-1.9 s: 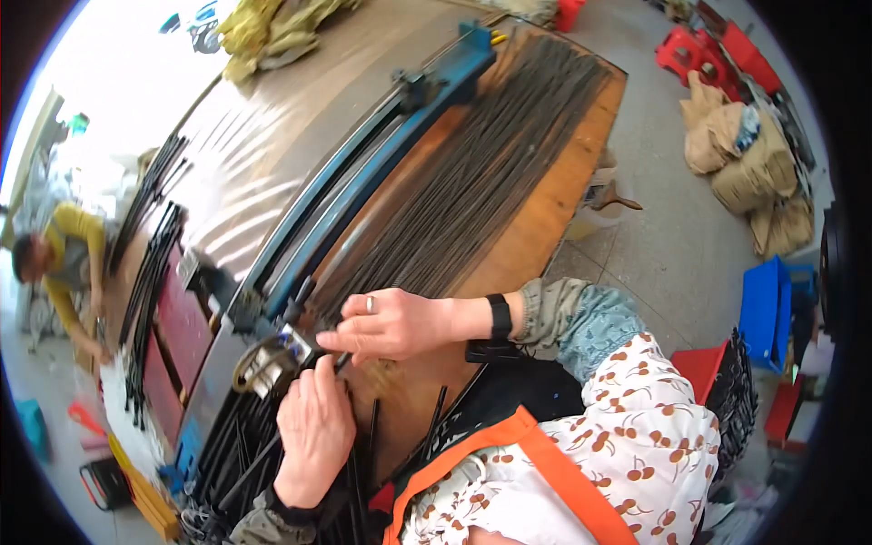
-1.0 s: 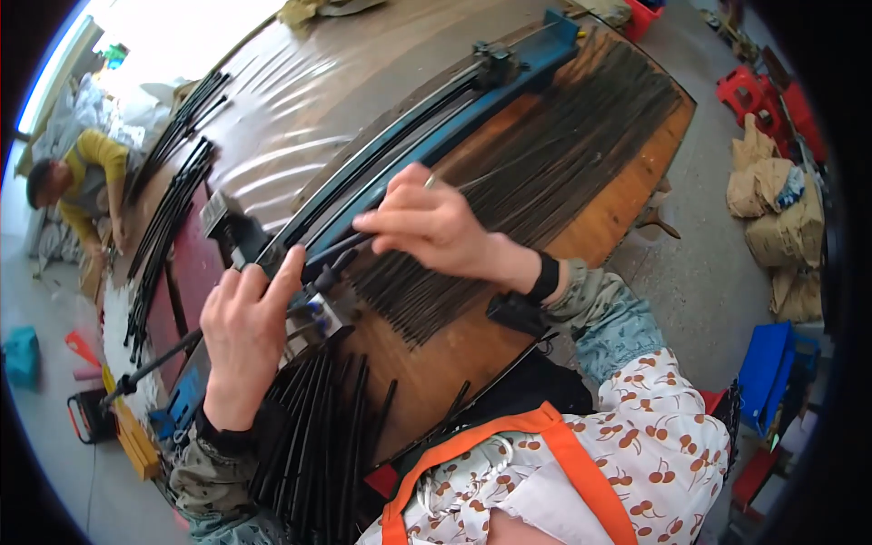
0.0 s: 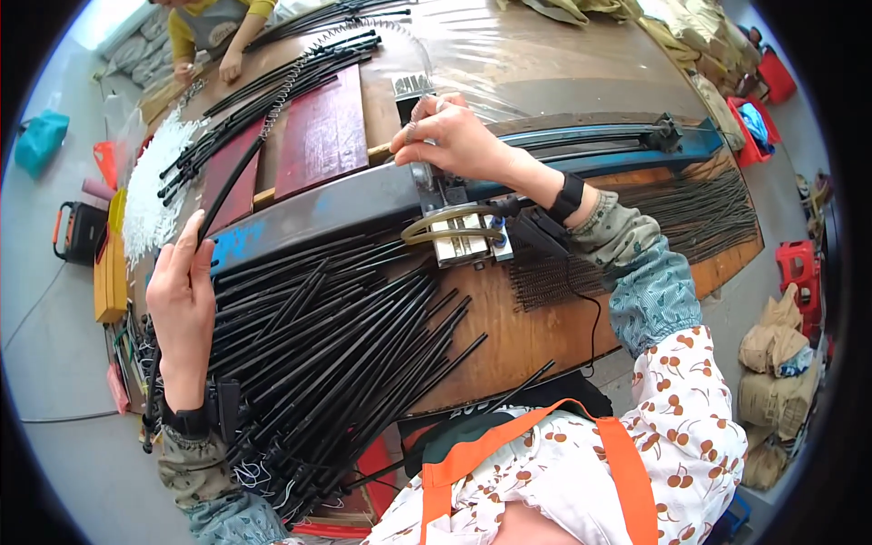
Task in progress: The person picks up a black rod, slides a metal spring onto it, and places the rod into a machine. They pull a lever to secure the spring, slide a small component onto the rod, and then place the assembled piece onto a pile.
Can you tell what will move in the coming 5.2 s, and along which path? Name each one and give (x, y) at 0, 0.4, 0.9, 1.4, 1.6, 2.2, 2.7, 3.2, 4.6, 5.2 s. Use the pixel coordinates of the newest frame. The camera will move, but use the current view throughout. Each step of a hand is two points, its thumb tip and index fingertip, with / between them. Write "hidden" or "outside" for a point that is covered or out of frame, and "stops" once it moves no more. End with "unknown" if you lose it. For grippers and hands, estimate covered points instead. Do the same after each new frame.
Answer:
black rod with handle: (184, 266) (193, 273) (280, 207) (298, 199) (308, 194) (310, 188) hidden hidden hidden hidden
black rod with handle: hidden hidden hidden hidden hidden hidden hidden (361, 345) (405, 152) (338, 193)
long metal coil spring: (361, 23) (410, 91) (538, 135) (528, 139) (504, 139) hidden hidden hidden hidden hidden
long metal coil spring: hidden hidden hidden hidden hidden hidden hidden (609, 256) (599, 224) (630, 206)
metal sliding carriage: (664, 134) (664, 134) (664, 134) (664, 134) (543, 141) (517, 139) (662, 132) stops
left hand: (203, 243)/(199, 208) (247, 222)/(247, 188) (398, 171)/(381, 173) (395, 170)/(379, 177) (389, 167)/(372, 175) (405, 160)/(386, 163) (391, 287)/(388, 289) (444, 320)/(445, 310) (441, 154)/(474, 129) (346, 205)/(381, 158)
right hand: (396, 162)/(392, 151) (541, 124)/(535, 122) (628, 128)/(630, 126) (590, 169)/(581, 147) (562, 202)/(559, 182) (527, 231)/(521, 198) (535, 240)/(531, 234) (511, 286)/(509, 275) (607, 190)/(614, 187) (548, 203)/(547, 168)

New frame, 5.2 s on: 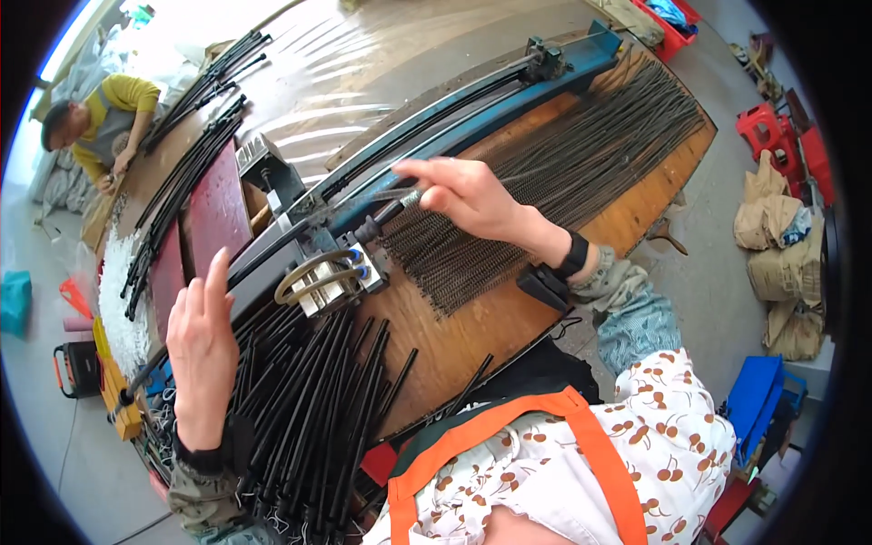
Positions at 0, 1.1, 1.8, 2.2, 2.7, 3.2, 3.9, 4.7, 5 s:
black rod with handle: (211, 293) (119, 328) (153, 365) (203, 294) (211, 292) (220, 280) (182, 264) hidden hidden
long metal coil spring: (504, 170) (213, 135) (256, 222) (399, 128) (384, 140) hidden hidden hidden hidden
long metal coil spring: hidden hidden hidden hidden hidden hidden hidden (492, 229) (518, 196)
metal sliding carriage: (544, 60) (544, 60) (544, 60) (544, 60) (443, 112) (349, 177) (548, 60) stops
left hand: (227, 296)/(228, 250) (122, 316)/(113, 293) (169, 339)/(158, 316) (271, 230)/(261, 238) (279, 231)/(270, 239) (271, 235)/(264, 244) (237, 273)/(232, 272) (373, 343)/(359, 342) (378, 348)/(372, 343)
right hand: (404, 210)/(392, 173) (339, 168)/(334, 161) (374, 129)/(369, 132) (506, 72)/(507, 67) (497, 100)/(478, 84) (425, 211)/(410, 187) (430, 246)/(419, 232) (412, 291)/(406, 284) (426, 301)/(390, 293)

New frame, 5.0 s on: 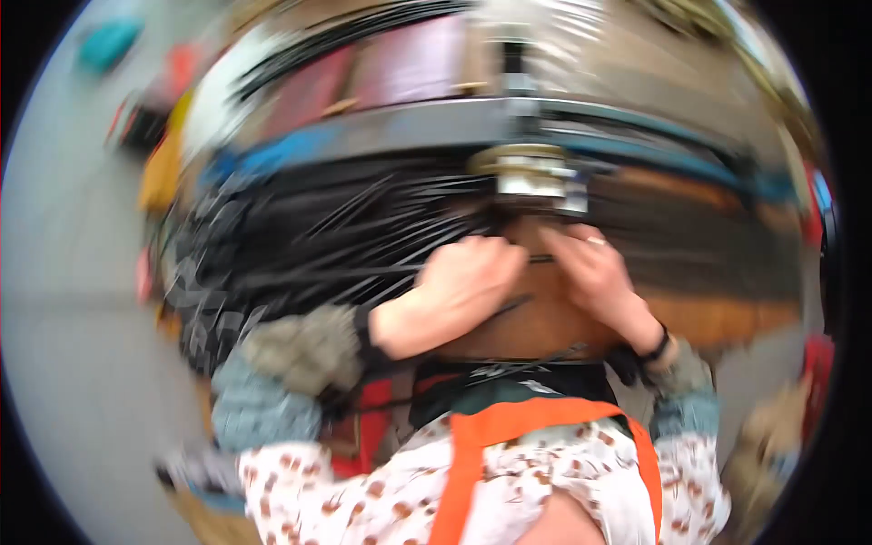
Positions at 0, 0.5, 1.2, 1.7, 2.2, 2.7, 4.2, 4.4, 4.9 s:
black rod with handle: (381, 270) (539, 109) (449, 114) (258, 81) (238, 152) (236, 157) (384, 114) (385, 120) hidden
long metal coil spring: (682, 236) (722, 222) (699, 211) outside outside (479, 55) hidden hidden hidden
metal sliding carriage: (743, 166) (743, 166) (743, 166) (743, 166) (743, 166) (743, 166) (555, 121) (559, 116) (741, 159)
left hand: (502, 273)/(499, 265) (553, 130)/(594, 118) (463, 130)/(511, 105) (267, 76)/(271, 42) (256, 143)/(258, 112) (275, 139)/(283, 104) (463, 113)/(444, 116) (470, 108)/(454, 105) (441, 205)/(431, 205)
right hand: (564, 262)/(550, 233) (670, 188)/(697, 159) (611, 185)/(628, 150) (540, 88)/(533, 83) (486, 78)/(486, 73) (604, 98)/(605, 95) (603, 190)/(601, 171) (603, 187)/(600, 171) (594, 268)/(586, 253)

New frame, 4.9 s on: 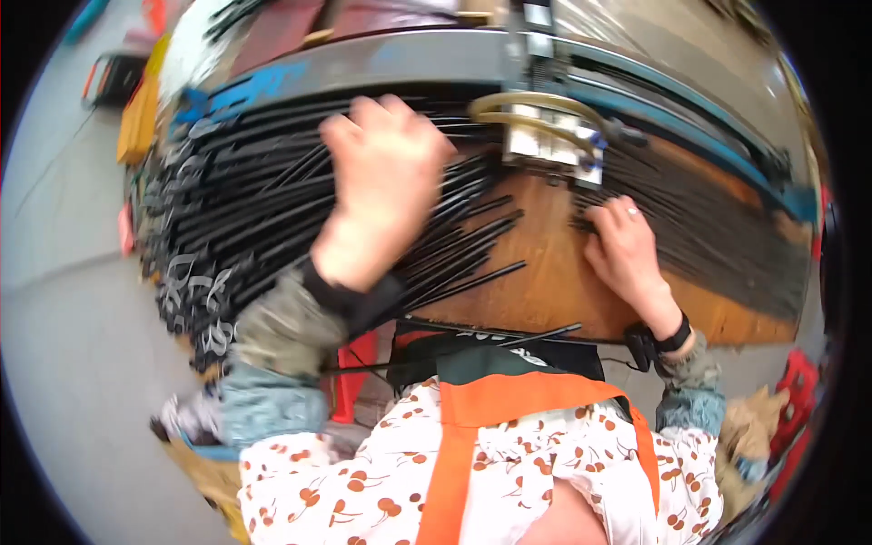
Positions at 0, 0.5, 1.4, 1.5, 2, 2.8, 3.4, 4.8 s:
black rod with handle: hidden (351, 258) (459, 213) (478, 201) (634, 72) (555, 43) (297, 32) (301, 42)
long metal coil spring: hidden hidden (708, 290) (707, 286) (757, 270) (752, 251) (646, 102) (663, 69)
left hand: (422, 147)/(410, 147) (442, 233)/(450, 221) (513, 241)/(510, 233) (530, 237)/(528, 226) (647, 98)/(682, 92) (572, 64)/(638, 63) (348, 14)/outside (409, 35)/(413, 17)
right hand: (598, 237)/(591, 219) (590, 211)/(585, 202) (613, 264)/(613, 241) (614, 262)/(617, 231) (715, 209)/(745, 185) (703, 170)/(722, 164) (678, 120)/(694, 93) (740, 119)/(738, 115)

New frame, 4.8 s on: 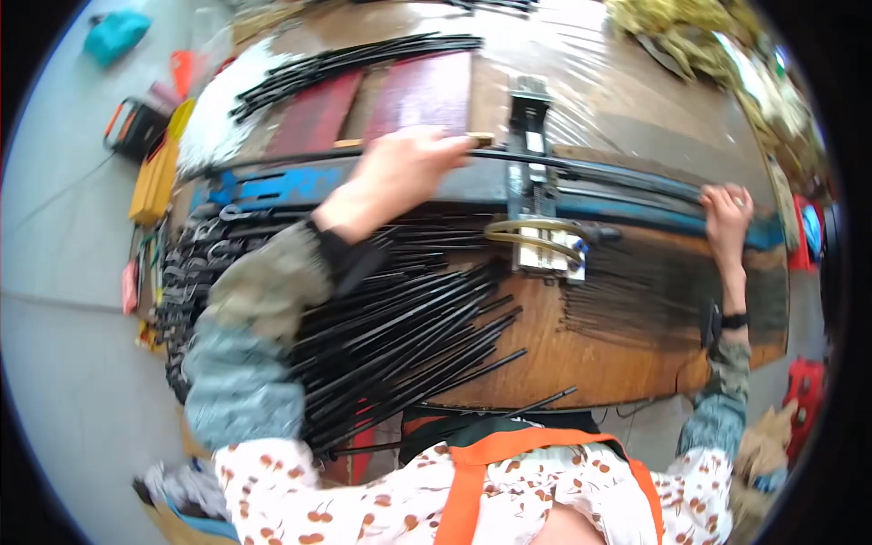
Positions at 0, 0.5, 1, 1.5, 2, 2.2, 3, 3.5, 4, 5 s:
black rod with handle: (368, 153) (376, 162) (395, 156) (400, 158) (366, 100) hidden hidden hidden hidden hidden
black rod with handle: hidden hidden hidden hidden hidden hidden (459, 304) (578, 189) (579, 173) (459, 156)
long metal coil spring: (640, 177) (641, 183) (606, 173) hidden hidden hidden hidden hidden hidden hidden
long metal coil spring: hidden hidden hidden hidden hidden hidden (701, 307) (734, 297) (751, 283) (692, 247)
metal sliding carriage: (736, 215) (736, 215) (652, 187) (569, 178) (739, 217) stops
left hand: (454, 161)/(458, 146) (492, 167)/(480, 165) (479, 159)/(464, 158) (487, 164)/(470, 163) (383, 165)/(370, 159) (373, 284)/(355, 278) (548, 320)/(541, 312) (588, 210)/(636, 202) (603, 198)/(625, 188) (452, 160)/(477, 134)
right hand: (707, 196)/(705, 193) (707, 202)/(710, 200) (642, 249)/(646, 231) (616, 248)/(610, 236) (593, 280)/(593, 264) (602, 280)/(601, 272) (582, 326)/(591, 305) (688, 266)/(709, 244) (691, 237)/(707, 221) (648, 227)/(654, 205)

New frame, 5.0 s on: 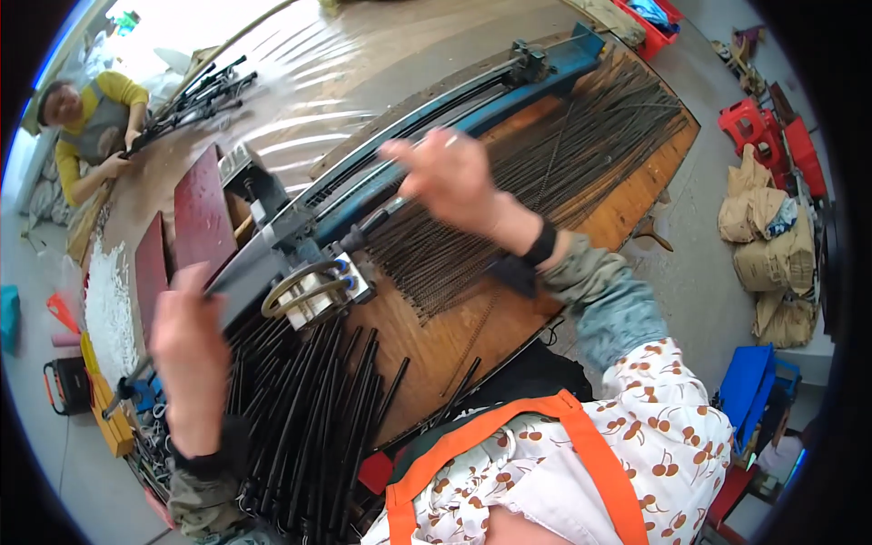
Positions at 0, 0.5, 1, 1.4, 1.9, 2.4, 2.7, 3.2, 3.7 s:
black rod with handle: (198, 297) (167, 385) (75, 410) (134, 423) (119, 427) (137, 421) (137, 411) (188, 303) (195, 308)
long metal coil spring: (456, 157) (263, 222) (231, 237) (207, 249) (127, 158) (133, 170) (127, 169) (387, 128) (380, 135)
left hand: (198, 302)/(193, 272) (185, 371)/(170, 343) (83, 397)/(68, 377) (143, 421)/(126, 406) (117, 409)/(105, 395) (138, 398)/(125, 384) (137, 388)/(126, 376) (253, 246)/(243, 243) (261, 250)/(248, 249)
right hand: (394, 186)/(383, 161) (228, 255)/(201, 222) (283, 162)/(262, 158) (243, 246)/(229, 235) (247, 213)/(248, 211) (237, 229)/(237, 223) (242, 244)/(245, 234) (479, 78)/(477, 74) (479, 84)/(476, 77)

